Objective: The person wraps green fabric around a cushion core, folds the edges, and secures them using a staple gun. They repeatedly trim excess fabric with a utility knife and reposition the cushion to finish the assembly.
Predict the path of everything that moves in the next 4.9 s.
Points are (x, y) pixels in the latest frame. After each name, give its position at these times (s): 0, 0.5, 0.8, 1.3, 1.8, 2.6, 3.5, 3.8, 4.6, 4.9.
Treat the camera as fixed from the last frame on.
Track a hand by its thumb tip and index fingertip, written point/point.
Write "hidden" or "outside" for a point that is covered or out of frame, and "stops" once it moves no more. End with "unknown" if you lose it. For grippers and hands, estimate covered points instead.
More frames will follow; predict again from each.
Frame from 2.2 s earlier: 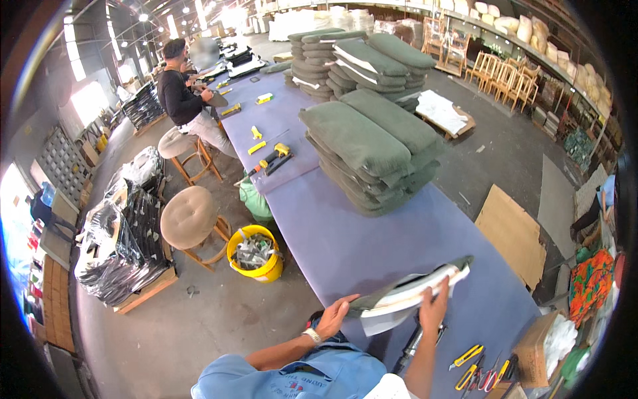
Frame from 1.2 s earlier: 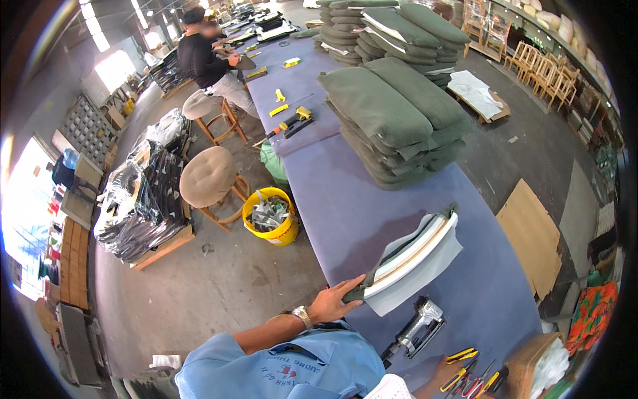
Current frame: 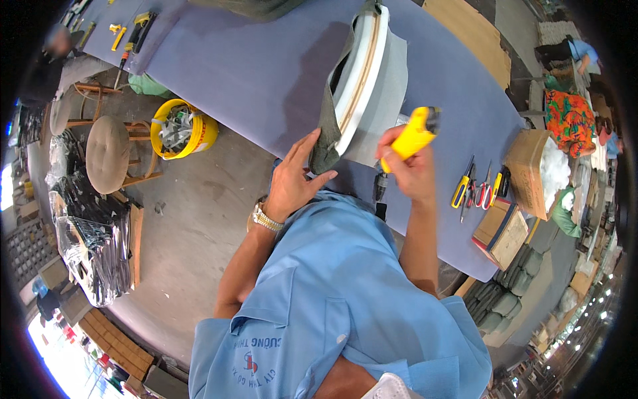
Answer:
green fabric cushion with white core: (361, 85) (366, 82) (368, 85) (371, 91) (371, 89) (372, 92) (371, 96) (371, 97) (377, 100) (378, 100)
yellow utility knife: (411, 138) (371, 146) (357, 145) (378, 152) (375, 148) (390, 134) (390, 143) (392, 143) (402, 141) (404, 139)
left hand: (332, 174)/(315, 127) (336, 148)/(340, 129) (333, 144)/(329, 138) (335, 152)/(337, 143) (336, 162)/(342, 147) (342, 154)/(336, 147) (342, 154)/(333, 148) (341, 154)/(332, 149) (347, 154)/(336, 150) (348, 153)/(338, 150)
right hand: (383, 149)/(383, 140) (351, 162)/(352, 145) (341, 162)/(349, 147) (353, 159)/(356, 158) (352, 156)/(352, 157) (362, 132)/(362, 139) (368, 135)/(365, 140) (369, 136)/(364, 142) (379, 133)/(374, 140) (383, 129)/(376, 137)

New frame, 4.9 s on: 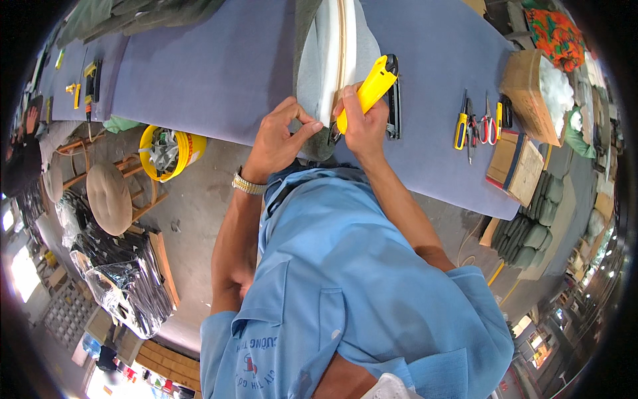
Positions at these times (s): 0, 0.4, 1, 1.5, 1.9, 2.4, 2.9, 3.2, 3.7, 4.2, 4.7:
green fabric cushion with white core: (333, 60) (335, 59) (326, 59) (319, 59) (323, 57) (267, 60) (306, 49) (307, 53) (265, 117) (271, 105) (260, 108)
yellow utility knife: (367, 94) (369, 89) (356, 85) (359, 88) (361, 93) (377, 72) (442, 107) stops
left hand: (319, 125)/(308, 125) (321, 127)/(311, 127) (304, 131)/(298, 134) (300, 132)/(308, 112) (311, 130)/(311, 120) (247, 141)/(239, 107) (296, 135)/(296, 100) (294, 141)/(281, 99) (205, 148)/(198, 72) (238, 146)/(241, 95) (300, 97)/(317, 55)
right hand: (346, 90)/(342, 100) (347, 84)/(343, 95) (332, 83)/(329, 97) (350, 74)/(343, 87) (360, 75)/(349, 86) (369, 87)/(376, 78) (321, 29)/(337, 23) (302, 56)/(315, 20) (252, 118)/(211, 95) (274, 107)/(250, 85) (321, 99)/(327, 99)

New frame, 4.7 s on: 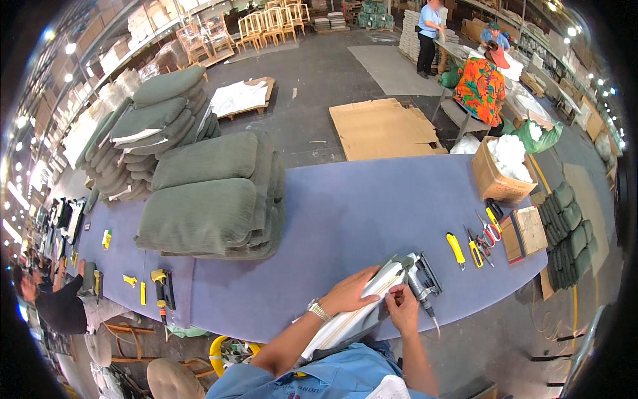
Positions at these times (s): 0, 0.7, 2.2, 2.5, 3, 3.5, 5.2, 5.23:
green fabric cushion with white core: (351, 314) (357, 306) (362, 322) (361, 316) (358, 316) (361, 312) (356, 309) (356, 309)
left hand: (378, 299)/(375, 268) (371, 276)/(369, 271) (404, 287)/(409, 262) (402, 282)/(406, 258) (403, 286)/(406, 258) (402, 284)/(404, 263) (399, 263)/(400, 265) (399, 265)/(401, 266)
right hand: (387, 294)/(390, 292) (399, 277)/(409, 266) (409, 275)/(414, 272) (405, 272)/(411, 267) (410, 269)/(416, 267) (408, 271)/(411, 264) (406, 280)/(413, 280) (406, 279)/(413, 279)

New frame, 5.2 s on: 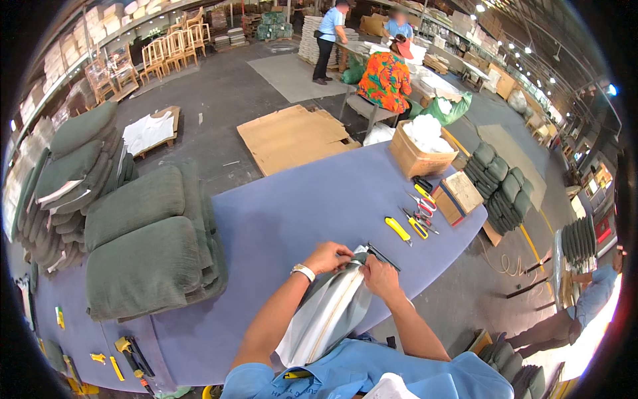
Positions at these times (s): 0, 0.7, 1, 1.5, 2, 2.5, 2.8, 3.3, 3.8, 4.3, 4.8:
left hand: (352, 257)/(354, 258) (352, 256)/(355, 253) (353, 254)/(356, 250) (350, 259)/(353, 255) (361, 298)/(361, 263) (356, 293)/(363, 268) (358, 292)/(365, 271) (356, 292)/(363, 271) (334, 338)/(308, 310) (325, 336)/(305, 327) (319, 358)/(302, 337)
right hand: (363, 268)/(370, 266) (361, 263)/(367, 261) (361, 263)/(366, 260) (359, 266)/(363, 262) (366, 272)/(373, 271) (367, 267)/(369, 287) (368, 270)/(367, 283) (365, 272)/(364, 283) (358, 273)/(359, 282) (345, 265)/(348, 272) (339, 275)/(344, 281)

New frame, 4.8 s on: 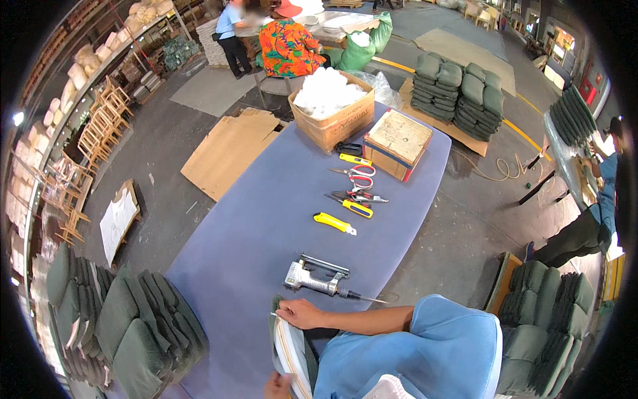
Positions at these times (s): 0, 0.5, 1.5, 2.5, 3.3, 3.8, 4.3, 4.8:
green fabric cushion with white core: (292, 354) (293, 347) (295, 345) (298, 345) (302, 346) (301, 346) (294, 341) (299, 346)
silver pneumatic staple gun: (317, 276) (317, 276) (317, 276) (315, 277) (322, 289) (319, 305) (316, 306) (315, 311)
left hand: (297, 386)/(278, 369) (276, 295)/(279, 286) (282, 308)/(274, 292) (293, 313)/(274, 299) (302, 314)/(277, 302) (302, 318)/(278, 303) (303, 318)/(279, 300) (297, 323)/(272, 305)
right hand: (276, 312)/(287, 313) (282, 310)/(292, 314) (287, 307)/(292, 317) (322, 297)/(316, 280) (328, 301)/(323, 285) (325, 318)/(320, 305) (323, 317)/(316, 307) (321, 319)/(313, 308)

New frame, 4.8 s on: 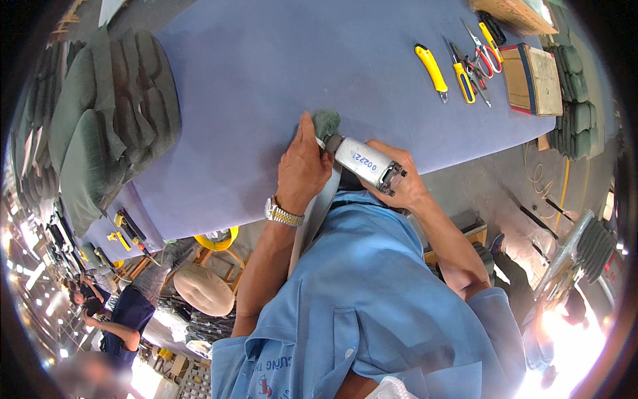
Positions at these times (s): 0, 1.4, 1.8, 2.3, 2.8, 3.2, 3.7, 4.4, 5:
green fabric cushion with white core: (314, 195) (323, 205) (315, 211) (315, 211) (323, 200) (323, 198) (323, 198) (321, 189) (322, 189)
yellow utility knife: (432, 70) (431, 67) (407, 62) (277, 148) (309, 193) (319, 202) (326, 194) (331, 184) (329, 181)
silver pneumatic staple gun: (366, 165) (412, 151) stops
left hand: (323, 157)/(302, 116) (345, 164)/(314, 129) (262, 133)/(268, 116) (266, 148)/(262, 126) (304, 204)/(294, 182) (309, 211)/(306, 189) (311, 210)/(308, 185) (322, 200)/(321, 168) (321, 199)/(316, 167)
right hand: (362, 175)/(361, 156) (426, 83)/(438, 72) (415, 86)/(417, 74) (354, 147)/(359, 128) (344, 155)/(350, 152) stops

